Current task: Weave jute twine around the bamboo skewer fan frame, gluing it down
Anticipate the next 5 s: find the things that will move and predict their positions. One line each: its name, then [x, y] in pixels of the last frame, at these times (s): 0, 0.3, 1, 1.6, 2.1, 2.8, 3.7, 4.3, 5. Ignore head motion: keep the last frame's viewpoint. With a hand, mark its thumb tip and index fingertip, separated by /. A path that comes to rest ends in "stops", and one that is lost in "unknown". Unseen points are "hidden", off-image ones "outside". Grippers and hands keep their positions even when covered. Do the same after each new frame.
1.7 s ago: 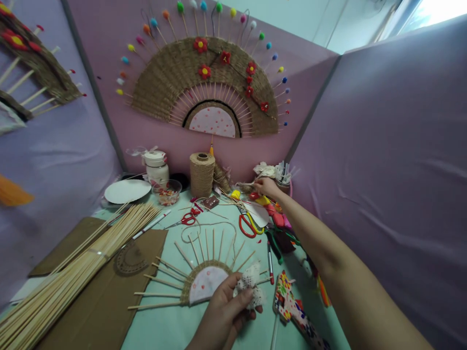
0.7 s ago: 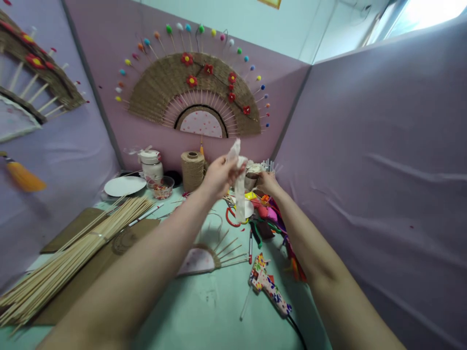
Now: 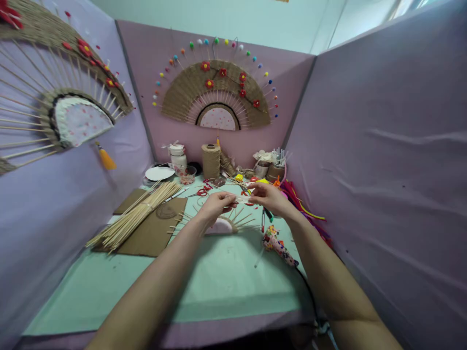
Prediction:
white lace strip: [242, 199] [230, 217] [226, 250] [211, 237] [210, 227] [211, 234] [213, 234] [208, 236] [208, 226]
left hand: [240, 195]/[237, 199] [224, 216]/[223, 217] [200, 235]/[207, 245] [206, 221]/[212, 219] [210, 226]/[207, 229] [209, 229]/[209, 229] [209, 228]/[208, 229] [205, 223]/[200, 227] [210, 231]/[201, 211]
right hand: [247, 200]/[246, 189] [242, 218]/[242, 207] [232, 237]/[227, 237] [215, 228]/[214, 229] [213, 225]/[214, 228] [216, 223]/[215, 229] [212, 228]/[214, 230] [213, 225]/[214, 227] [209, 230]/[213, 232]

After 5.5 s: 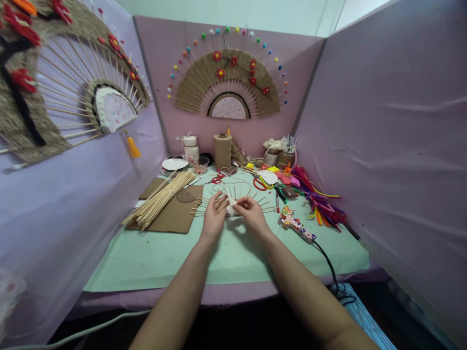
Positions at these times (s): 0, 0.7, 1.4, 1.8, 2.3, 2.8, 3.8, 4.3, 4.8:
white lace strip: [231, 206] [233, 209] [227, 208] [221, 205] [220, 199] [231, 198] [241, 202] [254, 202] [256, 197]
bamboo skewer fan frame: [233, 203] [233, 203] [233, 203] [233, 203] [233, 203] [233, 203] [239, 176] [248, 182] [249, 183]
left hand: [231, 206]/[222, 193] [231, 205]/[223, 199] [224, 200]/[225, 199] [222, 202]/[218, 194] [205, 196]/[207, 190] [213, 199]/[208, 197] [239, 193]/[232, 174] [249, 201]/[243, 180] [249, 201]/[241, 184]
right hand: [233, 205]/[239, 204] [234, 206]/[240, 203] [230, 206]/[235, 206] [228, 219]/[231, 218] [236, 204]/[236, 205] [250, 197]/[252, 197] [246, 198]/[246, 198] [257, 184]/[266, 178] [260, 181]/[267, 176]

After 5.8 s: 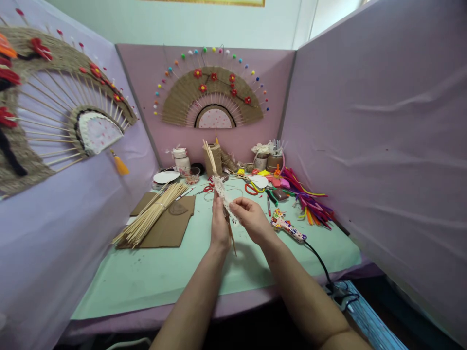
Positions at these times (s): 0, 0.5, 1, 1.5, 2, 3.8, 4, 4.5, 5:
white lace strip: [223, 194] [219, 191] [221, 195] [241, 190] [239, 186] [215, 224] [214, 224] [213, 222] [219, 227]
bamboo skewer fan frame: hidden hidden hidden [234, 192] [233, 189] [226, 215] stops
large scissors with red and yellow handles: [250, 186] [250, 186] [250, 186] [250, 186] hidden [257, 181] [264, 177] [262, 214] [260, 237]
right hand: [228, 202]/[231, 207] [229, 204]/[231, 207] [227, 220]/[230, 218] [242, 190]/[244, 192] [240, 187]/[243, 189] [250, 180]/[250, 183] [261, 178]/[262, 179] [260, 229]/[258, 219] [262, 260]/[262, 245]

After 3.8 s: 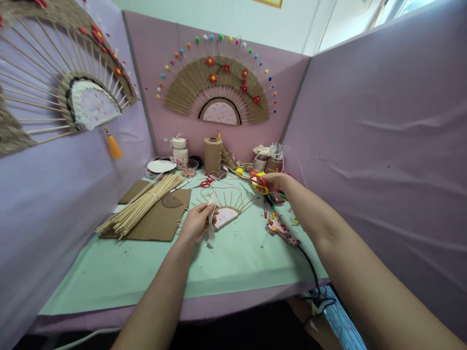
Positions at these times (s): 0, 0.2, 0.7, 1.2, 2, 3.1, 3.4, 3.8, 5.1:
white lace strip: [212, 222] [211, 222] [211, 219] [219, 225] [220, 232] [228, 238] [232, 239] [234, 229] [229, 220]
large scissors with red and yellow handles: [257, 182] [265, 179] [264, 217] [259, 240] [260, 248] [266, 254] [271, 235] [254, 232] [240, 208]
left hand: [218, 203]/[216, 208] [218, 203]/[216, 207] [220, 204]/[218, 211] [233, 213]/[230, 221] [234, 221]/[231, 230] [240, 228]/[239, 238] [241, 219]/[241, 223] [224, 214]/[226, 211] [220, 225]/[225, 222]
right hand: [250, 180]/[249, 184] [261, 179]/[262, 181] [260, 231]/[258, 221] [259, 263]/[260, 248] [258, 263]/[265, 259] [262, 267]/[273, 265] [261, 248]/[269, 245] [240, 248]/[251, 241] [240, 215]/[243, 213]

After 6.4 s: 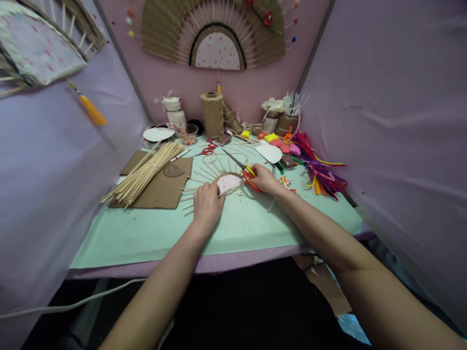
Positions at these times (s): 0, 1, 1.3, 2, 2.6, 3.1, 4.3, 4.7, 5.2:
white lace strip: [232, 191] [229, 189] [229, 191] [240, 179] [242, 179] [240, 177] [237, 184] [237, 186] [226, 207]
large scissors with red and yellow handles: [247, 172] [257, 172] [256, 172] [261, 166] [321, 154] [362, 160] [300, 218] [297, 220] [281, 140]
left hand: [222, 194]/[219, 192] [219, 195]/[218, 193] [216, 195]/[217, 188] [240, 181]/[236, 177] [241, 179]/[240, 178] [246, 168]/[239, 171] [256, 187]/[237, 177] [256, 189]/[237, 179] [234, 192]/[222, 187]
right hand: [245, 178]/[249, 174] [245, 178]/[248, 175] [244, 178]/[249, 175] [251, 175]/[255, 172] [265, 173]/[272, 171] [271, 184]/[279, 181] [271, 223]/[286, 225] [270, 226]/[288, 228] [272, 155]/[275, 150]

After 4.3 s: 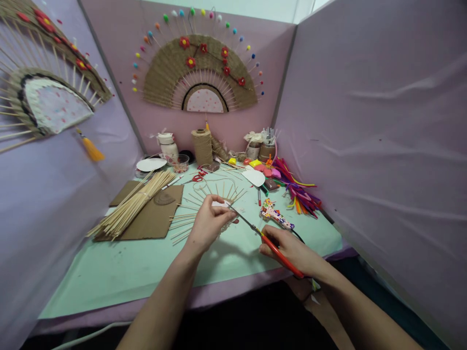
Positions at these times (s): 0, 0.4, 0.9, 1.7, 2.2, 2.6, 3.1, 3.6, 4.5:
white lace strip: [223, 210] [223, 212] [215, 233] [212, 235] [206, 226] [207, 229] [222, 219] [222, 212] [225, 193]
bamboo skewer fan frame: [215, 206] [215, 206] [215, 206] [215, 206] [215, 206] [215, 206] [215, 206] [215, 206] [220, 196]
large scissors with red and yellow handles: [263, 237] [263, 239] [252, 174] [249, 177] stops
left hand: [239, 211]/[223, 203] [240, 214]/[224, 206] [222, 217]/[211, 213] [220, 219]/[211, 215] [211, 213]/[201, 211] [209, 212]/[200, 211] [216, 209]/[207, 210] [210, 221]/[215, 216] [211, 202]/[212, 203]
right hand: [257, 246]/[271, 246] [256, 248]/[273, 250] [256, 180]/[259, 176] [240, 184]/[241, 181] [231, 215]/[226, 213] [284, 254]/[283, 264] [226, 228]/[227, 220] [234, 208]/[231, 209] [238, 187]/[236, 180]

